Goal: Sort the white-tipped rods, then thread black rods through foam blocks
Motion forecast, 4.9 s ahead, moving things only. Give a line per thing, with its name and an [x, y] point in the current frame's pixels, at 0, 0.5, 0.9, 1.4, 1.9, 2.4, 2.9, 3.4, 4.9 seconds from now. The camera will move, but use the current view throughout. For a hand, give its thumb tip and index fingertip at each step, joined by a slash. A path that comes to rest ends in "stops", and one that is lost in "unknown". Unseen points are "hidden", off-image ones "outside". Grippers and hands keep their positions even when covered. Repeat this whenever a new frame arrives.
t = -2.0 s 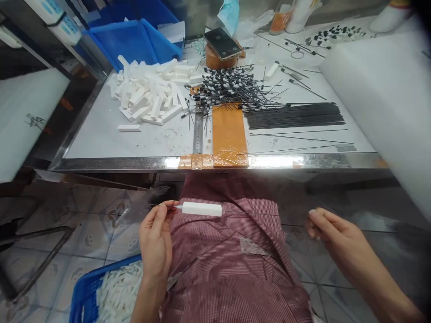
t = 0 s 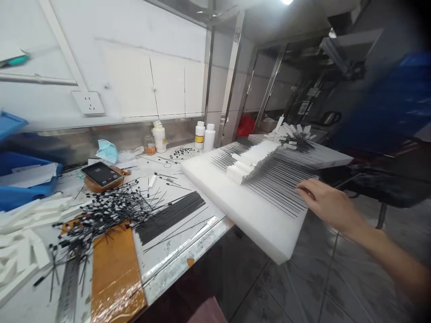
white-tipped black rod: hidden hidden hidden hidden [98, 262] outside outside outside hidden

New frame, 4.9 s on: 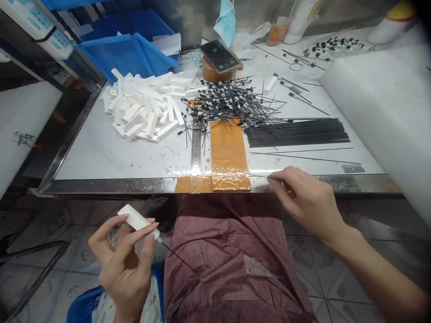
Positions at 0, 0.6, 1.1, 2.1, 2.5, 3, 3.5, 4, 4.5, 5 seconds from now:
white foam block: [137, 221] [171, 221] [195, 220] [203, 232] [202, 234] [202, 234] [210, 237] [208, 231] [204, 220] [194, 223]
thin black rod: hidden [250, 192] [238, 215] [246, 229] [244, 229] [247, 229] [244, 235] [240, 234] [247, 191] [232, 220]
left hand: [155, 230]/[156, 226] [171, 221]/[166, 206] [203, 222]/[205, 212] [202, 235]/[210, 225] [204, 238]/[210, 227] [203, 237]/[210, 225] [200, 239]/[215, 231] [192, 230]/[205, 221] [201, 224]/[210, 216] [200, 227]/[203, 217]
right hand: [268, 183]/[266, 184] [251, 192]/[259, 206] [242, 218]/[245, 219] [252, 227]/[258, 231] [252, 226]/[258, 232] [256, 228]/[261, 236] [253, 235]/[264, 248] [249, 227]/[257, 240] [251, 192]/[255, 202] [237, 221]/[240, 225]

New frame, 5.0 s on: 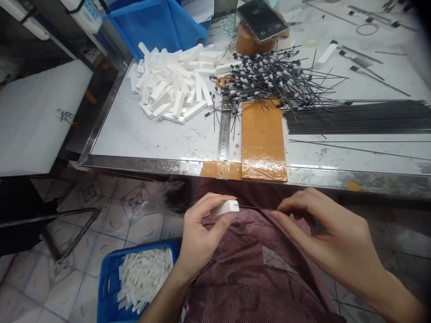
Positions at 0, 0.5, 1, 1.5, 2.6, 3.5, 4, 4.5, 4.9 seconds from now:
white foam block: [226, 207] [239, 209] [221, 213] [215, 202] [236, 217] [258, 224] [250, 234] [238, 223] [242, 222]
white-tipped black rod: hidden hidden hidden [213, 230] [192, 199] [205, 202] [202, 205] [191, 208] [193, 207]
thin black rod: [271, 210] [279, 214] [235, 191] [217, 165] [289, 239] [303, 244] [291, 240] [280, 237] [282, 239]
left hand: [233, 212]/[237, 202] [228, 211]/[245, 204] [229, 211]/[229, 207] [221, 186]/[222, 192] [195, 202]/[207, 200] [217, 205]/[222, 207] [221, 213]/[222, 213] [196, 207]/[205, 209] [200, 207]/[210, 209]
right hand: [277, 212]/[281, 216] [287, 215]/[292, 222] [255, 199]/[243, 192] [236, 174]/[219, 160] [302, 240]/[299, 246] [281, 239]/[282, 231] [268, 235]/[275, 255] [280, 238]/[276, 236] [282, 240]/[277, 232]

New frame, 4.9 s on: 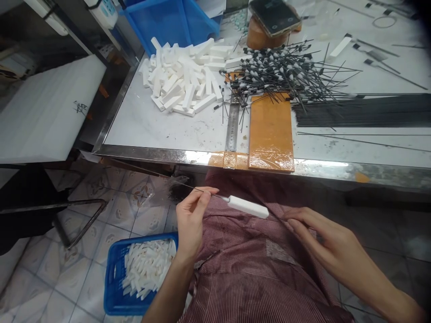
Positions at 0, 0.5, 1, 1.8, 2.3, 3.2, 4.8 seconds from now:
white foam block: [248, 207] [256, 217] [250, 211] [236, 202] [229, 200] [228, 200] [235, 207]
thin black rod: [287, 222] [288, 223] [289, 224] [288, 217] [302, 212] [303, 212] [311, 224]
left hand: [209, 191]/[218, 193] [226, 198]/[226, 197] [207, 195]/[215, 196] [198, 189]/[205, 191] [194, 191]/[199, 190] [194, 191]/[195, 192] [199, 193]/[201, 195]
right hand: [287, 226]/[282, 219] [273, 217]/[283, 242] [289, 226]/[284, 226] [311, 221]/[316, 232] [346, 216]/[353, 239] [349, 211]/[366, 242] unknown

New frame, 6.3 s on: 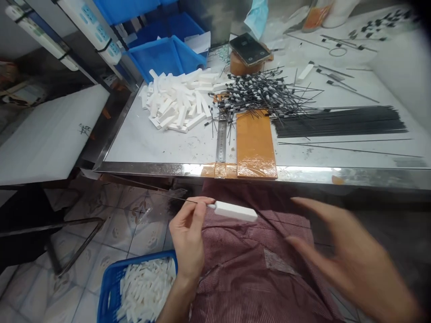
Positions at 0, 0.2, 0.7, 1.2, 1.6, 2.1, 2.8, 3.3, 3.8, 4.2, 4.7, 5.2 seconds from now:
white foam block: [236, 212] [246, 216] [236, 214] [239, 224] [241, 224] [249, 231] [240, 227] [241, 228] [245, 235] [244, 227] stops
white-tipped black rod: [194, 202] [201, 197] [191, 196] [195, 207] [195, 207] [203, 208] [197, 210] [196, 210] [201, 210] [198, 210] [198, 212] [201, 209]
thin black rod: [286, 223] [288, 231] [267, 224] [285, 241] [287, 243] [287, 249] [282, 244] [281, 244] [281, 242] [280, 241] [290, 250] [286, 247]
left hand: [200, 201]/[210, 204] [219, 202]/[218, 200] [205, 200]/[209, 200] [200, 207]/[208, 207] [202, 208]/[209, 208] [220, 214]/[219, 213] [203, 211]/[211, 212] [203, 210]/[210, 212] [218, 216]/[217, 216] [201, 209]/[209, 211] [203, 212]/[212, 214] [220, 215]/[219, 214]
right hand: [283, 239]/[285, 208] [262, 228]/[258, 221] [271, 227]/[266, 233] [277, 239]/[275, 237] [278, 241]/[279, 240] [261, 240]/[259, 236] [279, 242]/[274, 244] [278, 244]/[274, 244] [260, 235]/[263, 251] [279, 239]/[275, 244] [278, 244]/[275, 244] [261, 237]/[261, 239]

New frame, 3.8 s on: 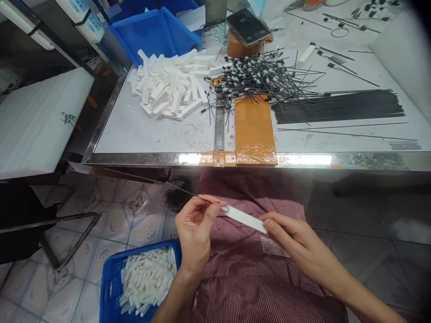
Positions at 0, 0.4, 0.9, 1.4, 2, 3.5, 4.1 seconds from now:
white foam block: [246, 220] [244, 213] [244, 216] [248, 214] [240, 211] [255, 215] [242, 210]
thin black rod: [282, 225] [281, 224] [291, 232] [288, 229] [280, 221] [293, 230] [280, 221]
left hand: [219, 203]/[218, 203] [200, 197]/[209, 198] [203, 200]/[212, 201] [221, 202]/[220, 201] [201, 197]/[209, 198] [213, 198]/[220, 200] [203, 195]/[211, 197]
right hand: [261, 219]/[263, 235] [279, 222]/[275, 228] [278, 227]/[275, 228] [262, 221]/[261, 223] [278, 222]/[274, 225] [268, 227]/[266, 218] [279, 222]/[275, 228]

